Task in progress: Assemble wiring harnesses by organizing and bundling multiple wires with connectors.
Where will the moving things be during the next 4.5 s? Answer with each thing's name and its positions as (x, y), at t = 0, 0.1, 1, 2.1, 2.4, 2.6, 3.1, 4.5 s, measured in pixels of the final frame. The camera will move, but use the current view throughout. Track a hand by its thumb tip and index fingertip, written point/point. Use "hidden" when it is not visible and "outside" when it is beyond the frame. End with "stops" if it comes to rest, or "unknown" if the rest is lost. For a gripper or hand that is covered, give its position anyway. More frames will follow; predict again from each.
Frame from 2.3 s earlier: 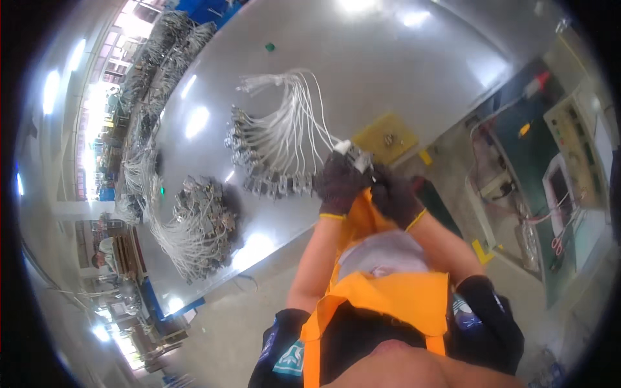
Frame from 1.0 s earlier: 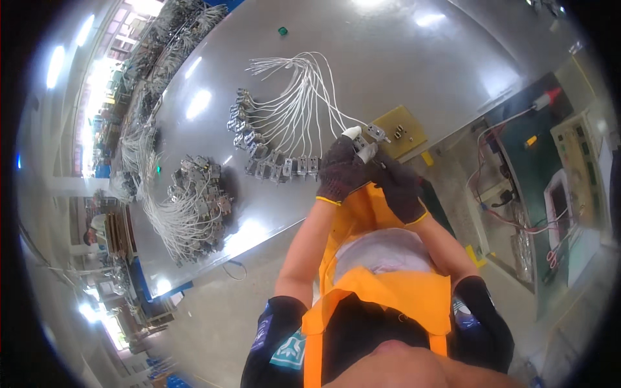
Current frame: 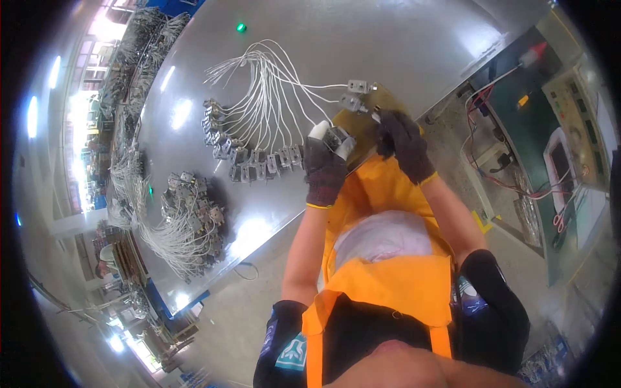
bundle of white wires with metal connectors: (272, 112) (271, 112) (264, 114) (269, 110) (262, 112) (265, 113) (259, 112) (278, 129)
small metal hand tool: (376, 117) (377, 135) hidden hidden hidden (358, 144) hidden (381, 120)
left hand: (340, 140)/(322, 123) (341, 143)/(326, 123) (355, 132)/(342, 118) (345, 132)/(337, 118) (348, 128)/(337, 117) (347, 136)/(333, 121) (318, 154)/(293, 134) (337, 151)/(322, 129)
right hand: (387, 118)/(380, 112) (388, 141)/(380, 134) (362, 163)/(351, 161) (356, 157)/(350, 151) (361, 158)/(354, 154) (371, 147)/(370, 153) (360, 103)/(353, 94) (396, 119)/(384, 119)

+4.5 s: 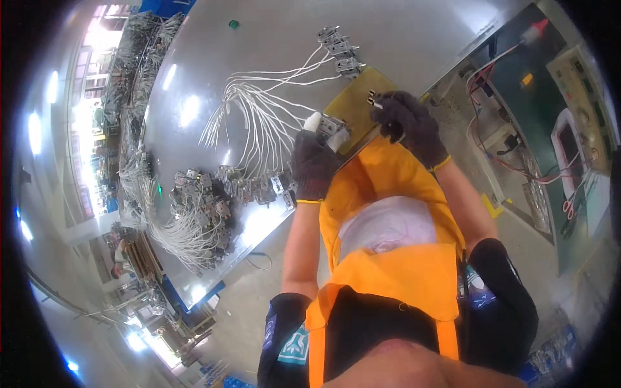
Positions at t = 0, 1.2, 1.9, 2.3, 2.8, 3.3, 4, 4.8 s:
bundle of white wires with metal connectors: (274, 121) (266, 117) (269, 116) (276, 107) (273, 106) (285, 100) (282, 101) (277, 113)
small metal hand tool: (376, 105) hidden hidden (377, 118) (354, 138) (357, 137) (361, 136) (366, 141)
left hand: (335, 138)/(319, 118) (341, 131)/(322, 112) (334, 137)/(313, 117) (342, 135)/(324, 113) (342, 127)/(328, 109) (341, 141)/(331, 118) (340, 121)/(332, 107) (347, 144)/(319, 124)
right hand: (392, 103)/(380, 103) (357, 147)/(347, 135) (360, 130)/(350, 133) (387, 120)/(378, 117) (353, 149)/(345, 140) (357, 134)/(349, 143) (359, 148)/(353, 138) (374, 135)/(364, 142)

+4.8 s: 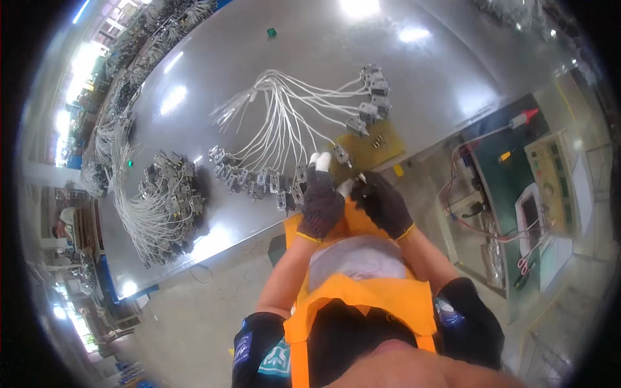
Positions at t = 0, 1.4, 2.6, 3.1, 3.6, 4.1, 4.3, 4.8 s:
bundle of white wires with metal connectors: (291, 128) (293, 113) (287, 109) (288, 105) (310, 113) stops
small metal hand tool: (362, 178) (357, 167) hidden hidden (381, 129) (362, 180) (358, 186) hidden
left hand: (343, 177)/(326, 151) (348, 151)/(336, 137) (325, 171)/(310, 156) (313, 158)/(301, 136) (343, 168)/(331, 148) (340, 167)/(328, 145) (339, 166)/(330, 143) (351, 157)/(333, 138)
right hand: (370, 175)/(360, 179) (358, 169)/(349, 172) (325, 123)/(323, 122) (334, 139)/(330, 135) (389, 130)/(381, 123) (364, 185)/(363, 175) (361, 190)/(360, 181) (355, 177)/(352, 165)

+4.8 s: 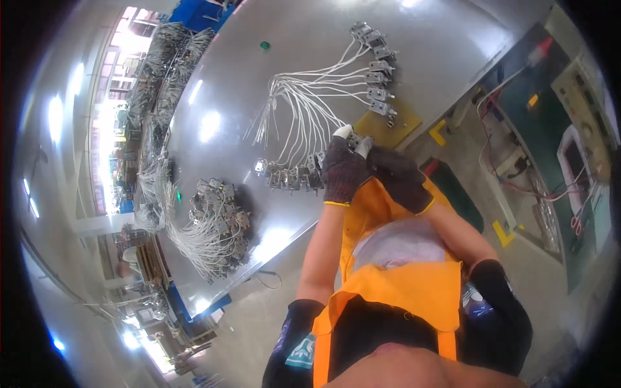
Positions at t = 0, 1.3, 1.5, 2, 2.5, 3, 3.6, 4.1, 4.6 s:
small metal hand tool: hidden (389, 133) (390, 155) (373, 158) hidden hidden hidden (381, 164) hidden
left hand: (368, 142)/(347, 128) (360, 151)/(345, 127) (358, 156)/(345, 132) (365, 153)/(351, 132) (366, 142)/(351, 126) (358, 153)/(338, 135) (360, 158)/(344, 144) (345, 155)/(336, 138) (361, 151)/(348, 133)
right hand: (376, 162)/(369, 151) (400, 131)/(390, 133) (398, 156)/(391, 150) (381, 171)/(376, 162) (380, 154)/(379, 160) (269, 305)/(256, 296) (289, 291)/(284, 280) (392, 163)/(383, 159) (405, 144)/(397, 143)

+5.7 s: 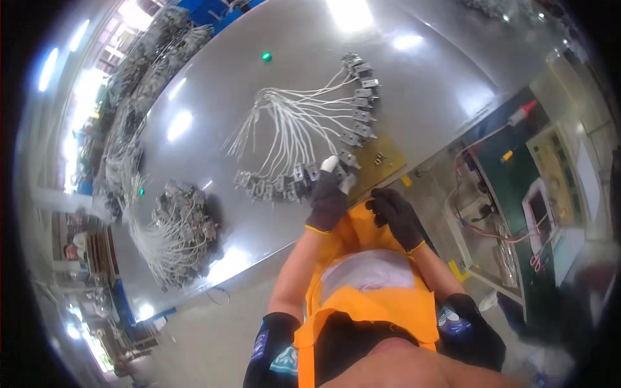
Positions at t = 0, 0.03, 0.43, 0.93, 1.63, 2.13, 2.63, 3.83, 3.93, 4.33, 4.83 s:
left hand: (347, 179)/(336, 158) (349, 180)/(337, 157) (363, 175)/(355, 159) (367, 157)/(352, 152) (361, 155)/(353, 144) (358, 151)/(351, 144) (373, 165)/(360, 152) (332, 179)/(314, 156) (335, 181)/(323, 163) (341, 188)/(322, 159) (341, 195)/(332, 171)
right hand: (380, 200)/(375, 195) (380, 200)/(374, 195) (368, 190)/(361, 182) (336, 190)/(328, 182) (335, 190)/(328, 183) (346, 188)/(339, 181) (369, 187)/(364, 177) (348, 189)/(341, 181) (352, 177)/(347, 166) (349, 177)/(344, 168) (384, 118)/(374, 117)

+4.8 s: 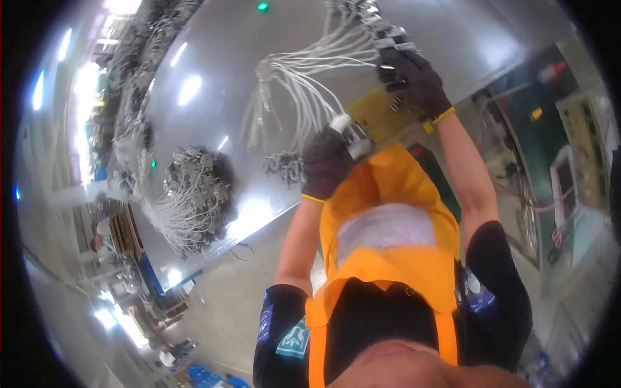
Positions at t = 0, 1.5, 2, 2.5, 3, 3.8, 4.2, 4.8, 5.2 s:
small metal hand tool: hidden (385, 132) hidden hidden hidden (396, 94) (385, 149) (387, 176) (388, 218)
left hand: (357, 144)/(345, 118) (372, 127)/(355, 111) (373, 125)/(360, 110) (378, 119)/(361, 113) (372, 134)/(359, 126) (358, 136)/(345, 112) (365, 135)/(350, 110) (371, 125)/(354, 108) (370, 140)/(339, 117)
right hand: (400, 59)/(389, 58) (394, 140)/(389, 131) (391, 145)/(377, 138) (389, 134)/(387, 137) (388, 146)/(381, 145) (407, 98)/(400, 91) (393, 153)/(385, 145) (382, 143)/(375, 142) (383, 238)/(362, 218)

